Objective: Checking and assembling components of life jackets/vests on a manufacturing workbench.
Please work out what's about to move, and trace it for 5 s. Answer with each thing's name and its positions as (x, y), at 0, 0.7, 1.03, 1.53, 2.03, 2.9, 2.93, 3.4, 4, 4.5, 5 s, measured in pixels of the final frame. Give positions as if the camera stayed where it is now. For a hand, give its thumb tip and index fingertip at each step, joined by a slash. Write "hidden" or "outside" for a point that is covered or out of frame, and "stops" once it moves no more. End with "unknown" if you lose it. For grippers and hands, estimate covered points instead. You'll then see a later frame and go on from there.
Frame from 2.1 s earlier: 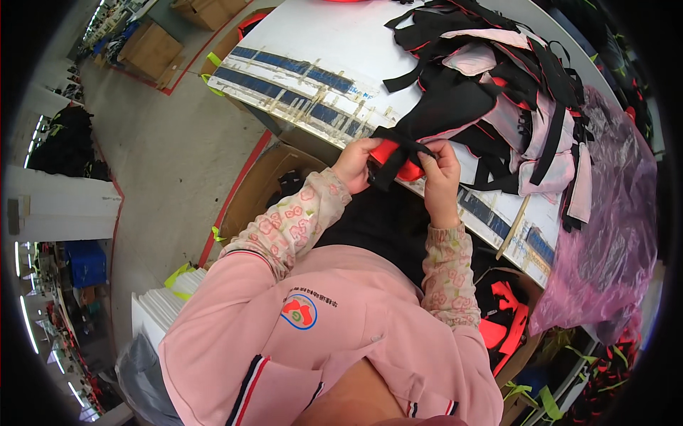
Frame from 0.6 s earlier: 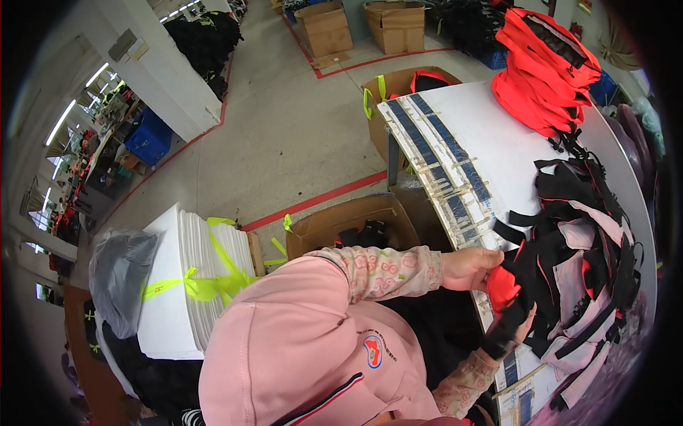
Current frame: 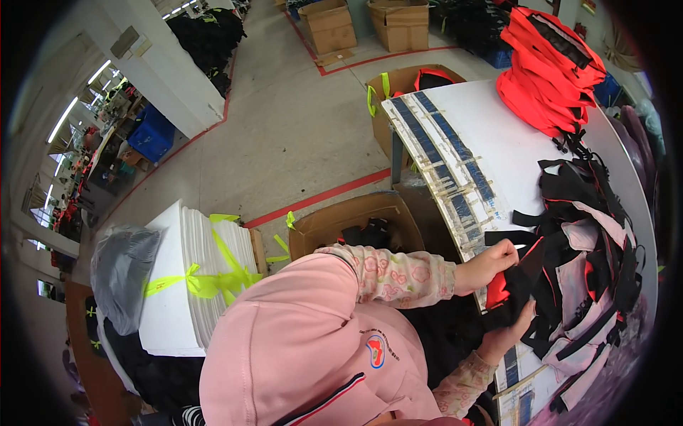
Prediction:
black and orange padded strap piece: (518, 282) (519, 260) (525, 264) (498, 279) (495, 269) (469, 202) (464, 199) (390, 168) hidden hidden hidden
black and orange padded strap piece: (571, 356) (571, 356) (571, 356) (571, 356) (571, 356) (571, 356) (571, 356) (568, 357) (564, 359) (577, 371) (502, 297)
left hand: (518, 261)/(522, 266) (515, 255)/(504, 263) (506, 267)/(504, 262) (501, 279)/(500, 272) (504, 267)/(498, 265) (479, 156)/(466, 154) (475, 152)/(462, 149) (393, 109)/(383, 110) (345, 231)/(345, 227) (467, 244)/(473, 239) (491, 281)/(506, 255)
right hand: (534, 303)/(522, 290) (519, 288)/(504, 268) (500, 280)/(510, 277) (482, 283)/(515, 277) (478, 281)/(514, 270) (449, 276)/(447, 284) (447, 277)/(444, 285) (383, 294)/(394, 282) (539, 361)/(563, 358) (573, 392)/(586, 388) (523, 294)/(539, 290)

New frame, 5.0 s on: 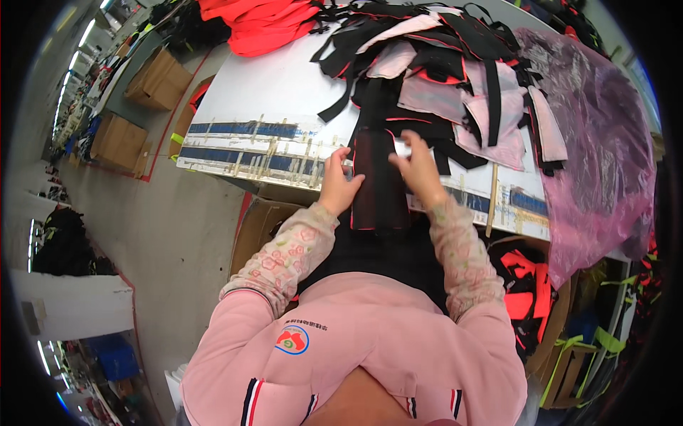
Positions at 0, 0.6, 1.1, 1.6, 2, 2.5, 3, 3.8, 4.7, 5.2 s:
black and orange padded strap piece: (378, 179) (357, 183) (356, 185) (350, 169) (356, 168) (347, 159) (360, 159) (359, 151) (360, 160) (360, 166)
left hand: (361, 178)/(347, 151) (380, 225)/(378, 192) (381, 236)/(382, 196) (375, 203)/(376, 199) (375, 209)/(373, 189) (360, 191)/(357, 179) (357, 184)/(362, 183) (351, 167)/(375, 173) (338, 166)/(350, 159) (326, 155)/(346, 152)
right hand: (395, 154)/(404, 135) (387, 238)/(382, 194) (398, 223)/(385, 193) (381, 210)/(382, 173) (403, 192)/(399, 178) (385, 180)/(383, 176) (382, 182)/(379, 186) (405, 157)/(398, 157) (390, 169)/(387, 174) (413, 152)/(392, 153)

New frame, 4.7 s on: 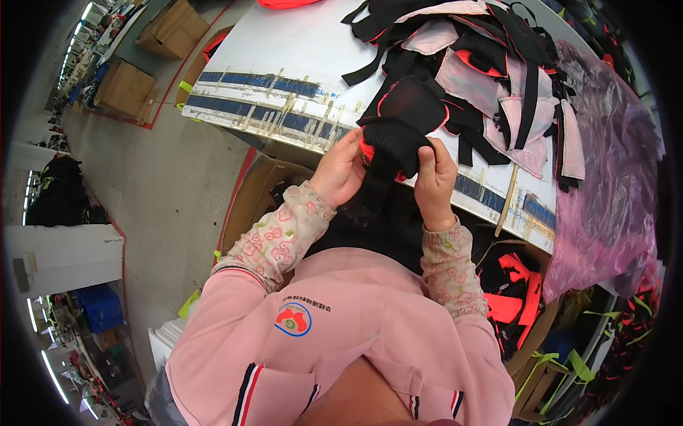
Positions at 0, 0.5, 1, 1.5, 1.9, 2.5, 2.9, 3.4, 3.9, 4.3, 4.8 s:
black and orange padded strap piece: (400, 130) (399, 136) (397, 139) (359, 122) (379, 147) (348, 121) (279, 113) (208, 214) hidden hidden hidden
black and orange padded strap piece: (519, 150) (519, 150) (519, 150) (519, 150) (519, 150) (519, 150) (519, 150) (519, 150) (508, 143) (509, 146) (477, 157)
left hand: (363, 133)/(376, 127) (352, 119)/(374, 118) (358, 114)/(385, 113) (331, 111)/(351, 108) (365, 136)/(367, 132) (349, 96)/(340, 97) (266, 75)/(260, 81) (182, 198)/(175, 202) (235, 207)/(234, 210) (268, 157)/(270, 154) (341, 166)/(352, 171)
right hand: (420, 146)/(415, 151) (445, 133)/(422, 129) (431, 133)/(402, 135) (388, 151)/(371, 148) (362, 166)/(389, 140) (349, 166)/(370, 154) (320, 206)/(342, 210) (353, 185)/(359, 170) (527, 151)/(543, 153) (531, 151)/(544, 157) (497, 182)/(502, 180)

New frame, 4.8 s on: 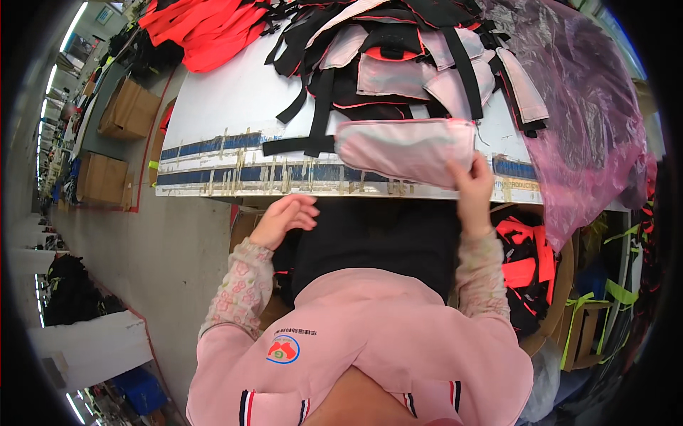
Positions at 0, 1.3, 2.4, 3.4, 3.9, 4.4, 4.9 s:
black and orange padded strap piece: (406, 150) (316, 136) (325, 147) (340, 135) (338, 151) (333, 164) (332, 169)
left hand: (298, 202)/(311, 203) (345, 179)/(335, 159) (318, 170)/(332, 162) (298, 167)/(320, 163) (287, 164)/(313, 160) (283, 153)/(315, 141) (299, 154)/(306, 158)
right hand: (448, 162)/(453, 158) (353, 167)/(356, 161) (360, 153)/(356, 150) (356, 144)/(338, 148) (364, 142)/(352, 149) (351, 157)/(343, 146) (335, 169)/(318, 181)

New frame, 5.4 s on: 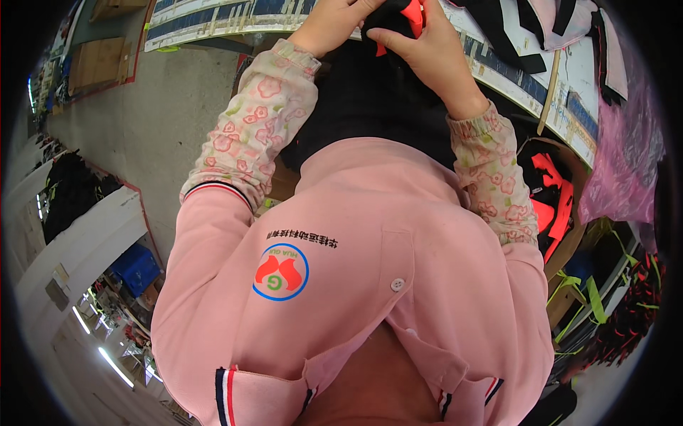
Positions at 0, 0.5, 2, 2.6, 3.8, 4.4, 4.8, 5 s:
black and orange padded strap piece: (395, 18) (377, 6) (261, 145) hidden hidden hidden hidden hidden
black and orange padded strap piece: outside outside outside (412, 10) outside outside outside outside
left hand: outside outside (199, 117)/(196, 122) (390, 20)/outside (395, 32)/(399, 22) (353, 41)/(353, 33) (353, 19)/(372, 10) (362, 10)/(385, 4)
right hand: (378, 29)/outside (372, 31)/(393, 11) outside (476, 45)/(469, 26) (424, 28)/(425, 18) (399, 36)/(389, 23) (417, 20)/(412, 15) (422, 13)/(414, 12)

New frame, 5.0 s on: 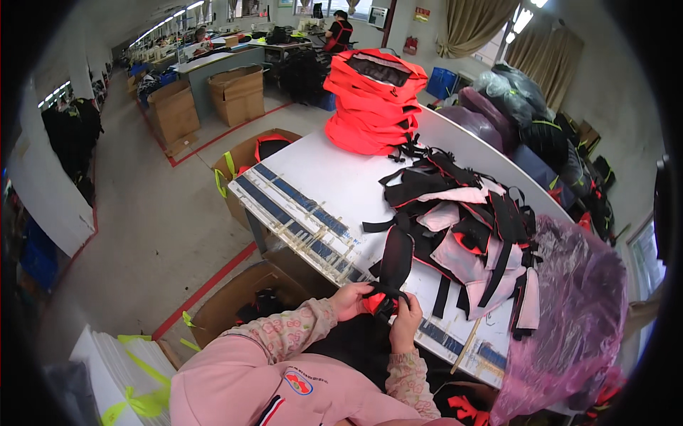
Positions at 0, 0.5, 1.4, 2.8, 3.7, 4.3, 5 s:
black and orange padded strap piece: (394, 268) (404, 276) (425, 274) (420, 290) (396, 289) (393, 283) (353, 246)
left hand: (370, 286)/(383, 287) (383, 289)/(379, 285) (396, 275)/(411, 288) (402, 284)/(414, 286) (393, 297)/(391, 293) (401, 290)/(393, 286) (362, 218)/(353, 218)
right hand: (400, 298)/(396, 296) (405, 288)/(392, 282) (439, 296)/(437, 296) (445, 298)/(426, 290) (373, 308)/(389, 290) (378, 306)/(385, 296) (352, 310)/(347, 308)

